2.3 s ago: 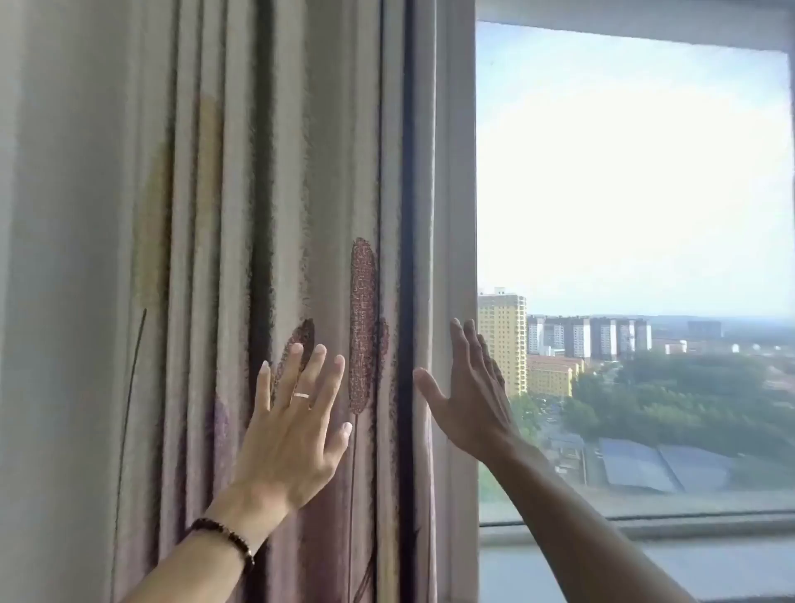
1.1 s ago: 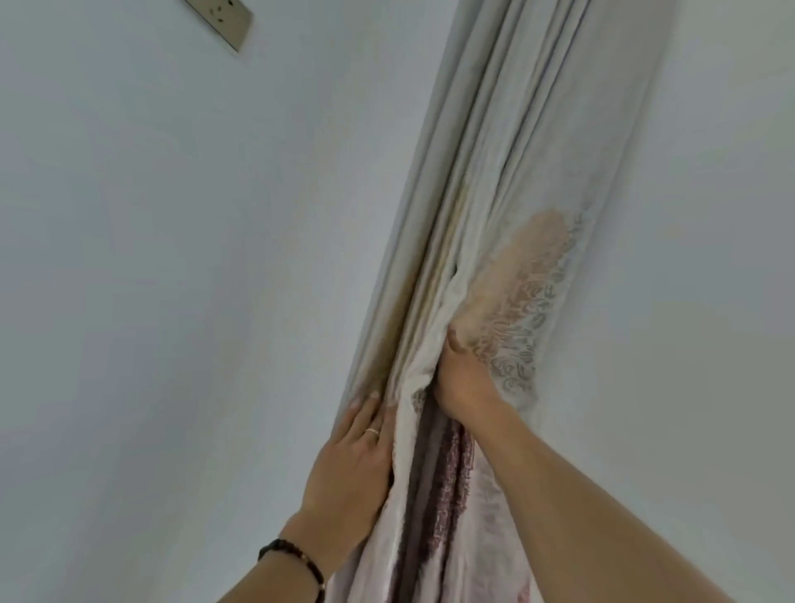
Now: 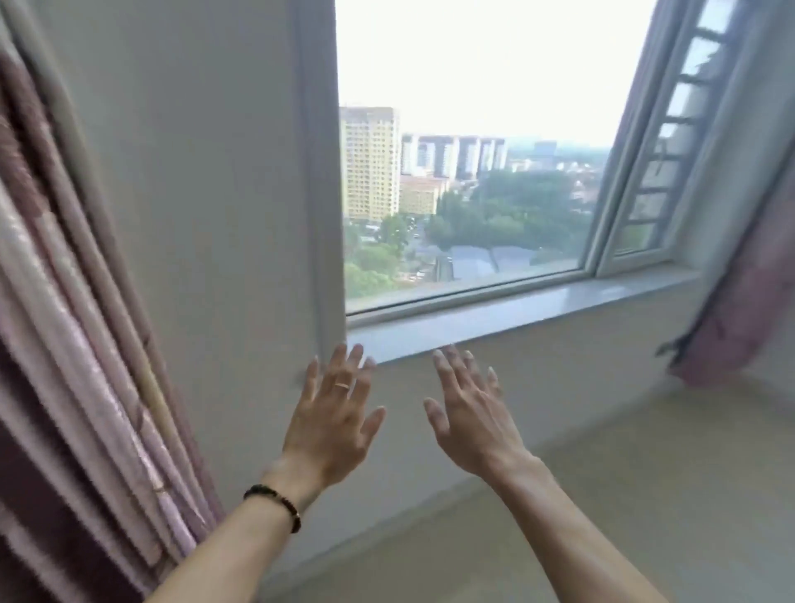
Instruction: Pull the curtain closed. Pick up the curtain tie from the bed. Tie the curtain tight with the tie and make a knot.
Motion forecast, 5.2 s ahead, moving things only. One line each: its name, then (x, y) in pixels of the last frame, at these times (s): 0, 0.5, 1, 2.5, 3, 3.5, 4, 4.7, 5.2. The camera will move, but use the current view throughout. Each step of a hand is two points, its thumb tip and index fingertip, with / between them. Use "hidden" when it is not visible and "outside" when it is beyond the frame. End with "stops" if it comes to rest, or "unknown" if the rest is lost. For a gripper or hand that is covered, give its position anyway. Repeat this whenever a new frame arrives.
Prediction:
cream and pink patterned curtain: (81, 373) (81, 373) (81, 373) (81, 373) (81, 373) (102, 222) outside outside outside
ruffled lilac satin curtain tie: hidden hidden hidden outside (433, 415) (276, 288) (71, 200) outside outside
left hand: (380, 408)/(367, 362) outside outside outside/(694, 590) (403, 402)/(401, 397) (220, 312)/(199, 293) outside outside outside
right hand: (427, 394)/(437, 343) outside unknown

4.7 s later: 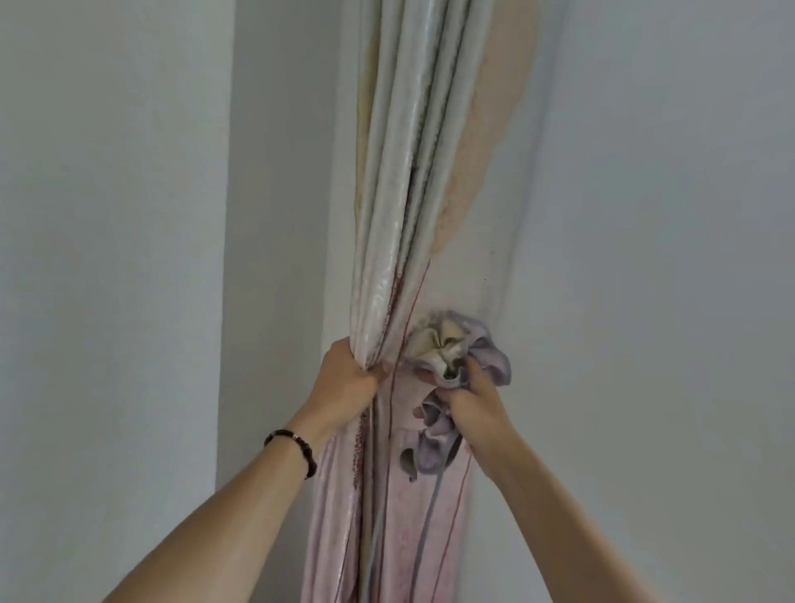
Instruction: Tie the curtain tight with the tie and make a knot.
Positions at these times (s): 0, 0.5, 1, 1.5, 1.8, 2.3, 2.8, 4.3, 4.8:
cream and pink patterned curtain: (397, 305) (378, 293) (385, 296) (393, 285) (396, 284) (431, 295) (411, 290) (437, 308) (485, 333)
ruffled lilac satin curtain tie: (447, 373) (431, 402) (482, 358) (472, 397) (468, 368) (458, 350) (443, 343) (418, 372) (482, 382)
left hand: (388, 361)/(396, 347) (395, 383)/(374, 330) (393, 376)/(393, 351) (404, 379)/(403, 342) (398, 366)/(370, 334) (432, 369)/(418, 361) (378, 359)/(364, 332) (441, 414)/(459, 423) (505, 408)/(518, 428)
right hand: (442, 390)/(437, 355) (400, 355)/(390, 348) (464, 326)/(461, 355) (401, 346)/(404, 347) (437, 391)/(438, 385) (367, 406)/(404, 353) (394, 393)/(403, 361) (441, 398)/(443, 404) (500, 466)/(484, 479)

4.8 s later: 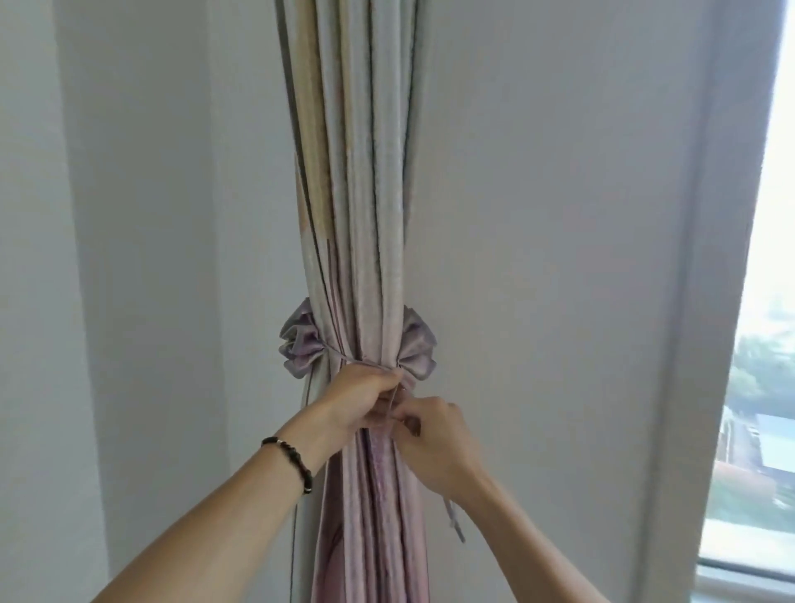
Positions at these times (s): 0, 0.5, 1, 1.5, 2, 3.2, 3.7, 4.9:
cream and pink patterned curtain: (360, 305) (274, 291) stops
ruffled lilac satin curtain tie: (366, 351) (356, 352) (301, 345) (297, 352) (330, 346) (360, 363) (379, 361) (339, 362)
left hand: (401, 374)/(414, 389) (365, 373)/(370, 383) (287, 378)/(292, 371) (279, 367)/(265, 392) (307, 367)/(284, 379) (319, 360)/(322, 379) (349, 345)/(350, 370) (322, 350)/(329, 375)
right hand: (398, 426)/(385, 439) (383, 388)/(376, 406) (294, 352)/(291, 378) (316, 365)/(297, 357) (311, 399)/(322, 415) (401, 377)/(385, 392) (427, 376)/(412, 390) (329, 359)/(326, 362)

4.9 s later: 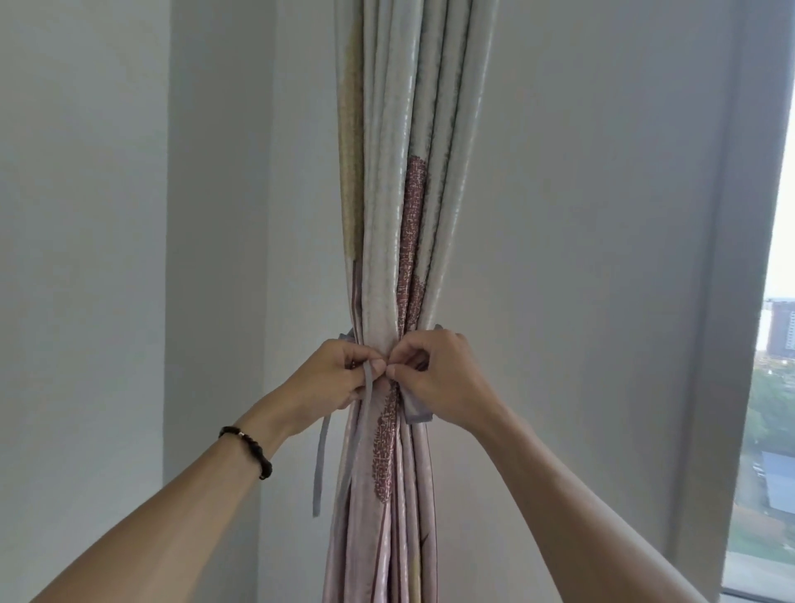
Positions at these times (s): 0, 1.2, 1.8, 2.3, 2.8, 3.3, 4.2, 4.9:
ruffled lilac satin curtain tie: (400, 373) (357, 372) (360, 368) (379, 363) (374, 366) (376, 370) (368, 377) (357, 385)
left hand: (383, 361)/(392, 385) (314, 350)/(320, 359) (336, 350)/(329, 355) (344, 366)/(339, 372) (298, 396)/(324, 392) (353, 377)/(355, 378) (339, 350)/(354, 347) (335, 346)/(329, 349)
right hand: (390, 370)/(389, 372) (357, 348)/(321, 350) (357, 348)/(359, 361) (415, 357)/(412, 350) (403, 352)/(395, 360) (394, 353)/(388, 360) (367, 343)/(356, 342) (345, 344)/(340, 352)

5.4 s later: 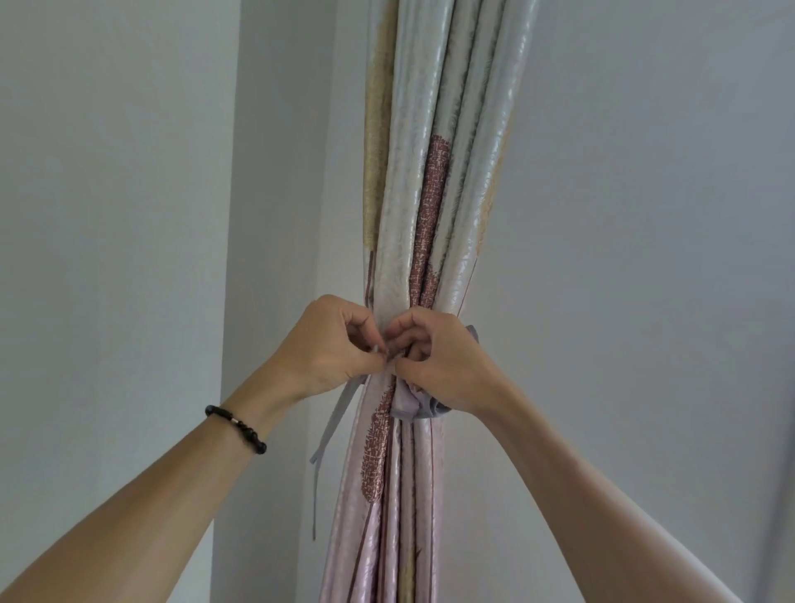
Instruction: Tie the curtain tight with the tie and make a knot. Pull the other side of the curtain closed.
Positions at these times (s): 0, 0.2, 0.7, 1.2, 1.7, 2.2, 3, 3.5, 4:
ruffled lilac satin curtain tie: (416, 392) (410, 385) (424, 385) (442, 374) (438, 375) (448, 376) (458, 377) hidden hidden
left hand: (381, 362)/(379, 358) (374, 347)/(371, 348) (383, 341)/(380, 336) (409, 350)/(409, 356) (407, 354)/(407, 359) (413, 362)/(415, 365) outside unknown
right hand: (395, 365)/(384, 338) (394, 346)/(382, 339) (399, 344)/(394, 351) (459, 332)/(446, 338) (441, 341)/(430, 344) (484, 343)/(468, 343) outside unknown

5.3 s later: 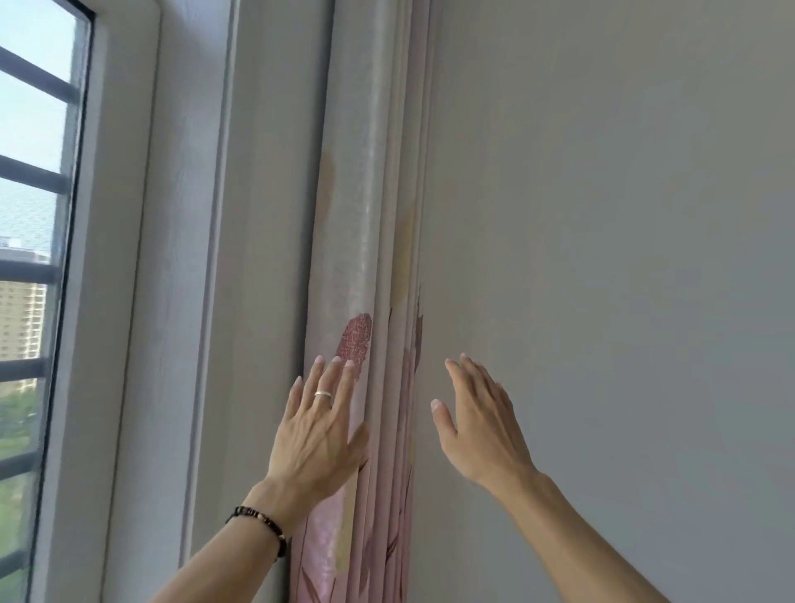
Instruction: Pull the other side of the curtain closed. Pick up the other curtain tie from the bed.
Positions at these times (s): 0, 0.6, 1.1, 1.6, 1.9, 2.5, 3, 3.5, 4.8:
cream and pink patterned curtain: (363, 311) (382, 270) (393, 273) (413, 285) (412, 291) (428, 345) (459, 485) hidden hidden
left hand: (367, 419)/(348, 361) (379, 348)/(362, 310) (389, 343)/(385, 329) (411, 338)/(412, 326) (412, 341)/(409, 326) (406, 388)/(388, 371) outside unknown
right hand: (437, 394)/(450, 353) (361, 312)/(378, 283) (403, 302)/(400, 281) (420, 308)/(418, 292) (420, 313)/(418, 296) (411, 363)/(406, 342) (351, 565)/(315, 537) unknown

